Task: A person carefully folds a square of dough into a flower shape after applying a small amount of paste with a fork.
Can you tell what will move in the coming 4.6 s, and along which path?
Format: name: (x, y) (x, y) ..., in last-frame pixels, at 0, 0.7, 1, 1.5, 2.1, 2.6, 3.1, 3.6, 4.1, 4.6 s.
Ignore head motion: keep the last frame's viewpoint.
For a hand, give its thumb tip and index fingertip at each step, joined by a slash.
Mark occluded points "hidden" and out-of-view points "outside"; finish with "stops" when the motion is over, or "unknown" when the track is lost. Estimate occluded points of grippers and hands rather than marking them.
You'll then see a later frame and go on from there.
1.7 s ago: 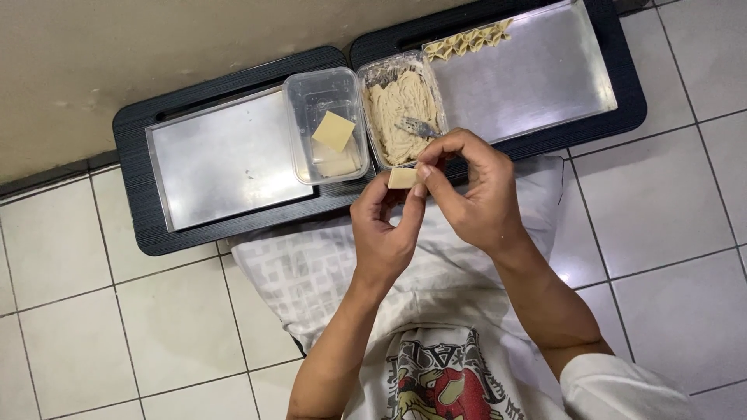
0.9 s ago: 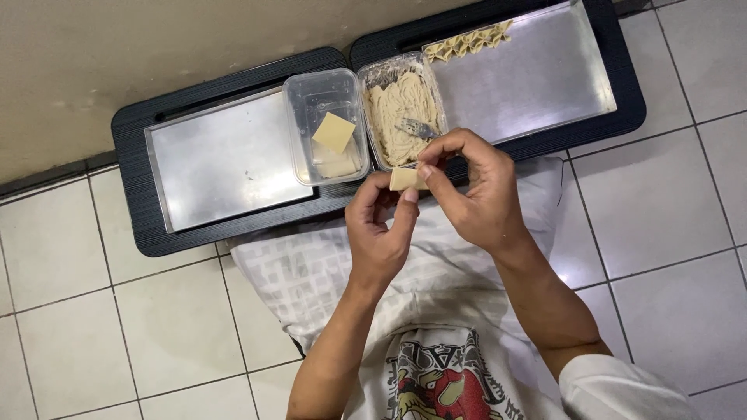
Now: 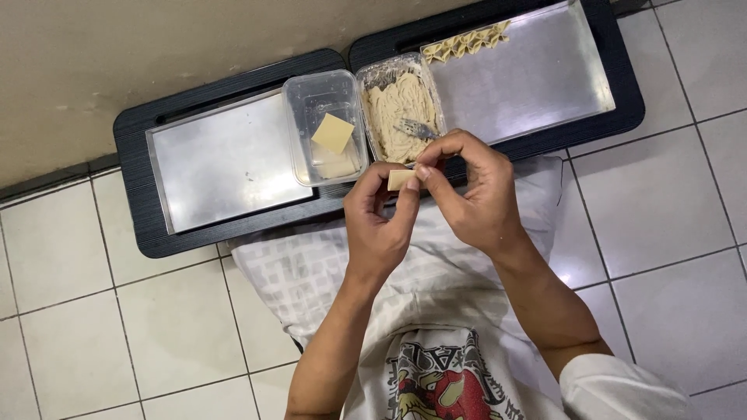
left hand: (416, 179)/(420, 181) (419, 181)/(423, 184) (412, 178)/(417, 185) (408, 178)/(410, 178) (409, 178)/(411, 180) (407, 180)/(414, 184) (414, 180)/(420, 188) (412, 179)/(417, 185) (403, 186)/(387, 165) (403, 192)/(398, 189)
right hand: (417, 166)/(417, 163) (418, 165)/(418, 161) (426, 159)/(423, 150) (419, 171)/(422, 148) (414, 172)/(417, 148) (419, 171)/(419, 152) (422, 165)/(423, 157) (420, 163)/(415, 156) stops

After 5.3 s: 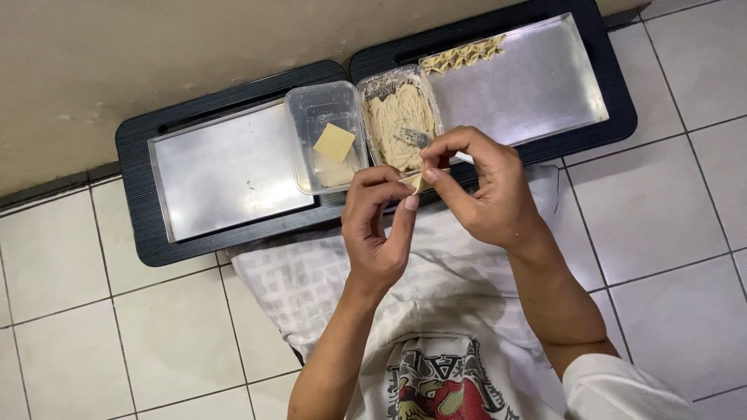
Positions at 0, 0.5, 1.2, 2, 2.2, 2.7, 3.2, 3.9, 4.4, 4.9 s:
yellow dough wrapper: (418, 183) (423, 185) (426, 190) (429, 194) (427, 195) (423, 198) (423, 213) (423, 222) (422, 227) (421, 228)
left hand: (413, 193)/(414, 188) (415, 203)/(416, 189) (413, 201)/(425, 193) (412, 203)/(425, 197) (415, 204)/(428, 200) (412, 204)/(433, 205) (412, 215)/(416, 217) (413, 221)/(418, 227) (411, 219)/(415, 225) (413, 221)/(409, 219)
right hand: (425, 170)/(424, 158) (431, 171)/(434, 157) (432, 175)/(433, 163) (435, 178)/(436, 169) (434, 182)/(435, 173) (431, 186)/(432, 178) (430, 195)/(429, 188) (423, 208)/(419, 194) (420, 213)/(414, 199) (420, 215)/(410, 205)

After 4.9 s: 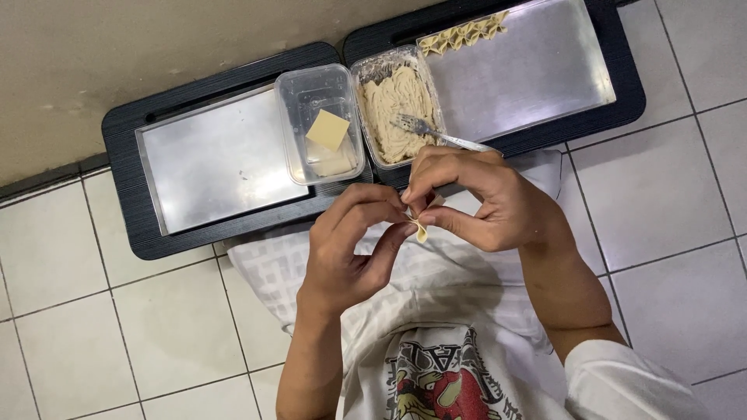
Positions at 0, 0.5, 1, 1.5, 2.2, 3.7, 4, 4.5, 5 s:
yellow dough wrapper: (418, 226) (413, 212) (407, 206) (410, 210) (407, 197) (381, 145) (379, 149) (377, 157) (382, 165)
left hand: (410, 218)/(406, 217) (408, 207)/(405, 189) (400, 206)/(401, 201) (403, 211)/(404, 204) (418, 211)/(405, 201) (384, 148)/(370, 154) (382, 154)/(368, 159) (383, 161)/(369, 166) (389, 165)/(375, 175)
right hand: (417, 213)/(406, 202) (417, 203)/(413, 193) (411, 203)/(409, 188) (411, 206)/(412, 193) (410, 194)/(409, 185) (404, 149)/(409, 149) (400, 152)/(402, 151) (396, 163)/(398, 157) (399, 179)/(398, 178)

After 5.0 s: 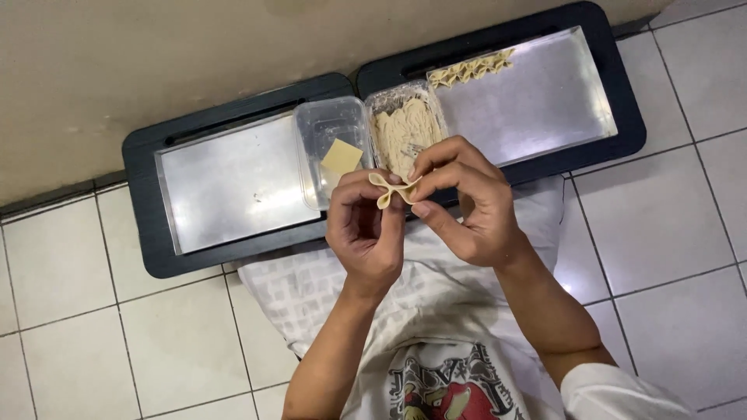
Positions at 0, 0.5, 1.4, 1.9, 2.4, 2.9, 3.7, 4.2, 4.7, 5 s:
yellow dough wrapper: (394, 189) (395, 197) (392, 195) (380, 193) (373, 197) (368, 196) (396, 206) (404, 207) (409, 211) (411, 211)
left hand: (401, 189)/(388, 198) (401, 196)/(386, 203) (395, 193)/(382, 199) (384, 195)/(371, 197) (375, 197)/(362, 196) (368, 197)/(360, 195) (397, 211)/(387, 206) (402, 212)/(395, 209) (410, 217)/(404, 211) (405, 216)/(403, 210)
right hand: (410, 202)/(409, 200) (419, 201)/(414, 195) (405, 207)/(405, 191) (397, 195)/(394, 189) (399, 198)/(386, 197) (389, 196)/(374, 206) (412, 204)/(406, 203) (417, 205)/(415, 203) (421, 207)/(424, 206) (423, 209)/(429, 200)

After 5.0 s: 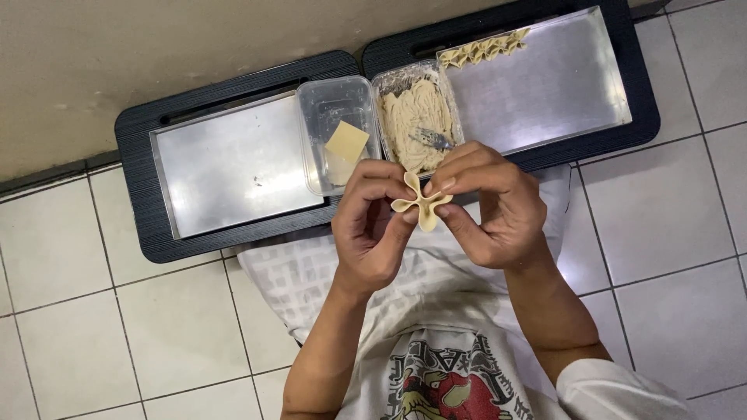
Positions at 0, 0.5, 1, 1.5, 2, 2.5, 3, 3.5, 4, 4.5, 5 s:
yellow dough wrapper: (421, 202) (424, 207) (424, 203) (423, 206) (418, 208) (419, 208) (422, 209) (420, 208) (421, 205) (418, 207) (409, 213)
left hand: (415, 207)/(413, 200) (422, 209)/(418, 204) (418, 207)/(414, 200) (417, 205)/(414, 203) (413, 211)/(411, 204) (419, 213)/(410, 206) (422, 212)/(414, 208) (418, 211)/(410, 205) (419, 206)/(413, 202) (415, 208)/(410, 204) (402, 215)/(401, 210)
right hand: (434, 199)/(442, 191) (433, 203)/(445, 189) (434, 196)/(444, 182) (430, 203)/(444, 181) (426, 203)/(443, 181) (429, 205)/(446, 183) (432, 205)/(449, 184) (429, 204)/(446, 184) (427, 200)/(445, 182) (423, 201)/(441, 186) (417, 213)/(432, 196)

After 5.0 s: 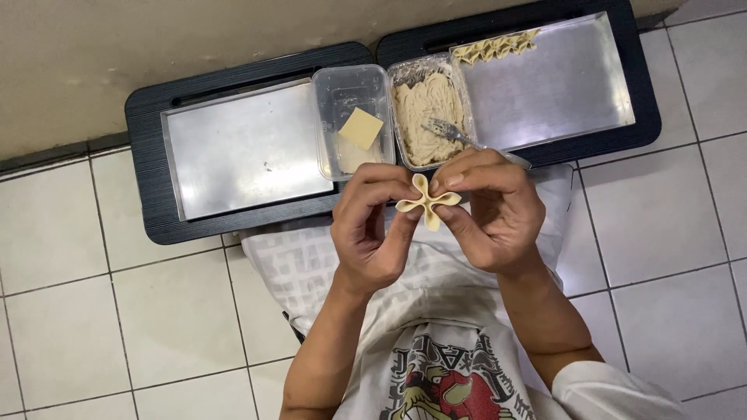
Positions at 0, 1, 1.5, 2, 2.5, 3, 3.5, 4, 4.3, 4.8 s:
yellow dough wrapper: (427, 201) (431, 215) (438, 211) (445, 207) (444, 181) (448, 173) (455, 178) (452, 188) (443, 191) (439, 189)
left hand: (421, 202)/(420, 198) (425, 215)/(422, 210) (430, 214)/(429, 209) (438, 210)/(435, 201) (437, 199)/(403, 176) (450, 185)/(436, 174) (446, 190)/(446, 181) (436, 191)/(443, 171) (432, 190)/(438, 177) (432, 190)/(436, 181)
right hand: (435, 201)/(451, 184) (438, 210)/(461, 195) (443, 205)/(467, 195) (449, 199)/(479, 188) (447, 177)/(475, 167) (450, 168)/(482, 161) (455, 174)/(488, 168) (453, 181)/(490, 167) (450, 187)/(483, 171) (446, 184)/(471, 172)

